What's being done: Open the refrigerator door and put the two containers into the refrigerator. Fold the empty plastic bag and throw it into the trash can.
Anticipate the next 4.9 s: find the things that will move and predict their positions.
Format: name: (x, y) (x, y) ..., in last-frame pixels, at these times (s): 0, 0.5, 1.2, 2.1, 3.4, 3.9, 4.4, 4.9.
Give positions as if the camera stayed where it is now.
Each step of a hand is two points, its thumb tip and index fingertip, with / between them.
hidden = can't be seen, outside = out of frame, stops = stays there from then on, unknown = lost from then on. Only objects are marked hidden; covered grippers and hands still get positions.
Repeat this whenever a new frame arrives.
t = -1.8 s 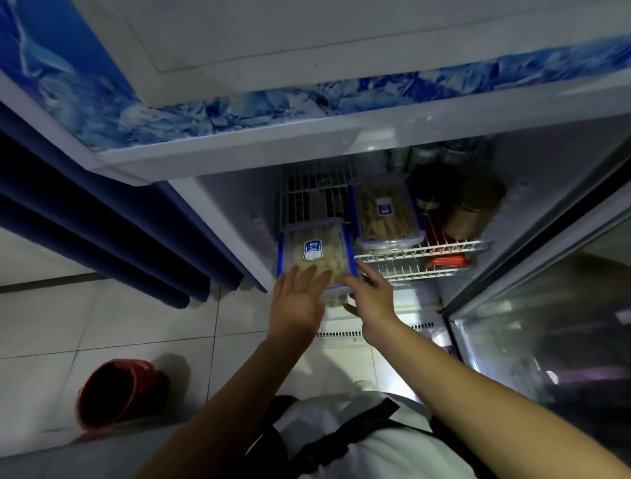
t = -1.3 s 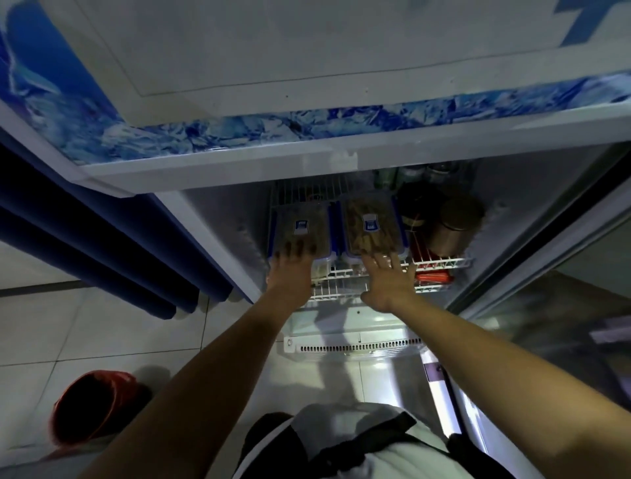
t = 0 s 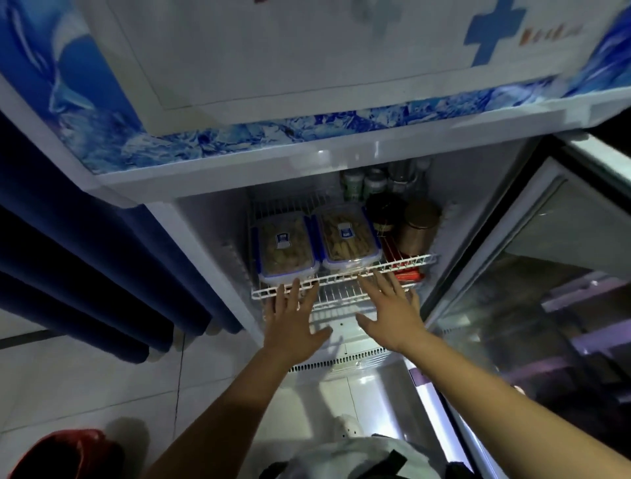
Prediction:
glass refrigerator door: (547, 311) (547, 311) outside (419, 422) (352, 284) (281, 289) hidden hidden
left hand: (331, 323)/(313, 279) (433, 408)/(434, 321) outside outside/(380, 415) (237, 303)/(218, 242) outside outside unknown
right hand: (356, 313)/(359, 274) (592, 477)/outside unknown

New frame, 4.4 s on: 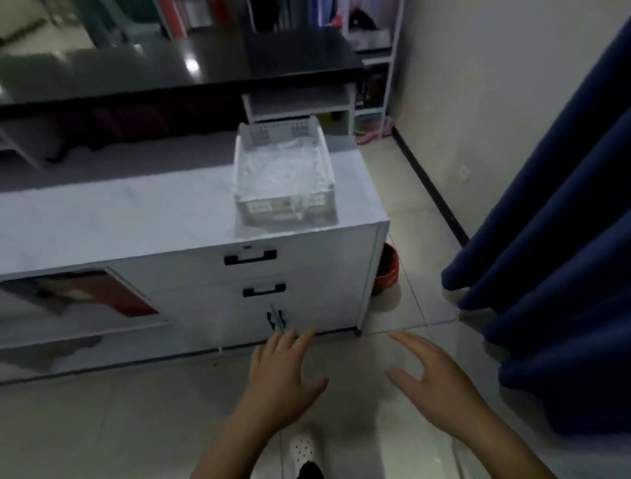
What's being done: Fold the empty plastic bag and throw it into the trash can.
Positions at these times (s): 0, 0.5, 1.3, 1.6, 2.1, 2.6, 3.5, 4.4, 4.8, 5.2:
clear plastic bag: (283, 173) (283, 173) (289, 190) (290, 189) (274, 154) (256, 122) (213, 168) (171, 197) (181, 219) (193, 231)
left hand: (325, 368)/(310, 319) (243, 250)/(228, 219) (244, 188)/(245, 181) (246, 191)/(251, 190) (209, 148)/(205, 134) (236, 107)/(237, 105) (186, 160)/(188, 148) (125, 186)/(131, 183) (112, 217)/(135, 204) (177, 211)/(168, 202)
right hand: (381, 359)/(385, 324) (317, 241)/(317, 217) (279, 156)/(282, 149) (271, 154)/(283, 159) (268, 123)/(267, 119) (254, 71)/(257, 67) (232, 144)/(229, 139) (198, 171)/(193, 171) (191, 185)/(198, 190) (180, 208)/(182, 194)

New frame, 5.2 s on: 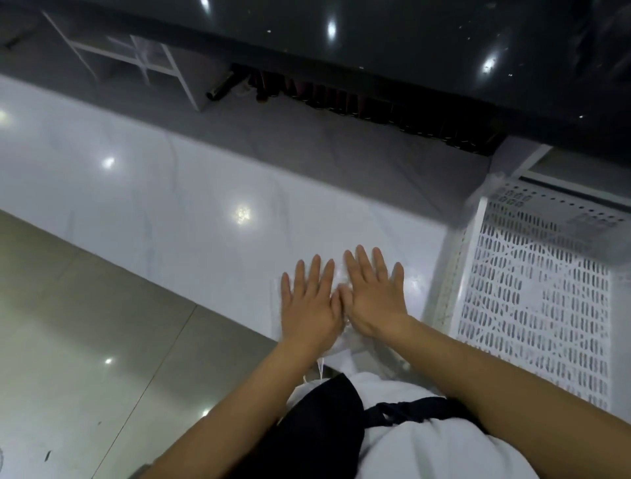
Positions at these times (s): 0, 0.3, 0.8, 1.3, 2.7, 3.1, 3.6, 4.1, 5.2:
clear plastic bag: (340, 311) (337, 315) (328, 314) (266, 335) (313, 313) (304, 306) (310, 313) (346, 317) outside
left hand: (337, 288)/(327, 258) (333, 289)/(325, 261) (317, 305)/(300, 272) (244, 350)/(232, 330) (305, 299)/(287, 270) (304, 297)/(271, 268) (290, 281)/(290, 276) (330, 312)/(335, 276) outside
right hand: (342, 281)/(350, 251) (342, 283)/(349, 253) (337, 285)/(338, 256) (278, 308)/(277, 274) (317, 291)/(318, 259) (307, 332)/(320, 285) (303, 343)/(315, 296) (325, 346)/(366, 301) outside

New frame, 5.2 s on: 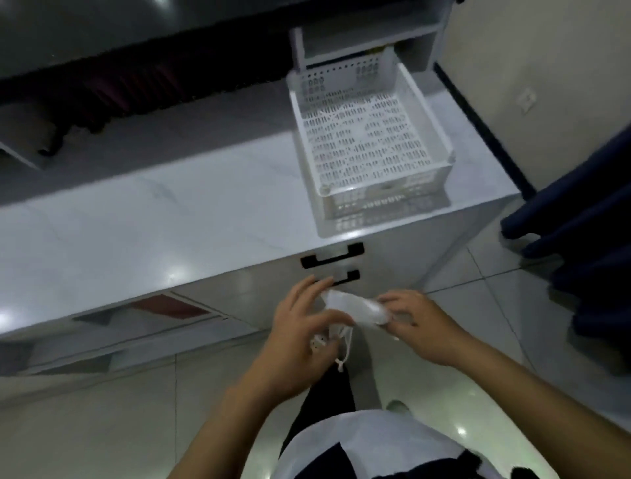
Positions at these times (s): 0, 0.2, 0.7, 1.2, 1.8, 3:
clear plastic bag: (353, 309) (435, 369) (528, 333) (578, 221) (537, 166) (424, 218)
left hand: (342, 339)/(357, 322) (413, 398)/(448, 378) (531, 358)/(530, 319) (588, 242)/(577, 210) (552, 179)/(526, 166) (441, 226)/(422, 216)
right hand: (379, 320)/(372, 306) (450, 372)/(439, 358) (572, 356)/(575, 329) (622, 257)/outside (615, 164)/(607, 155) (487, 229)/(483, 222)

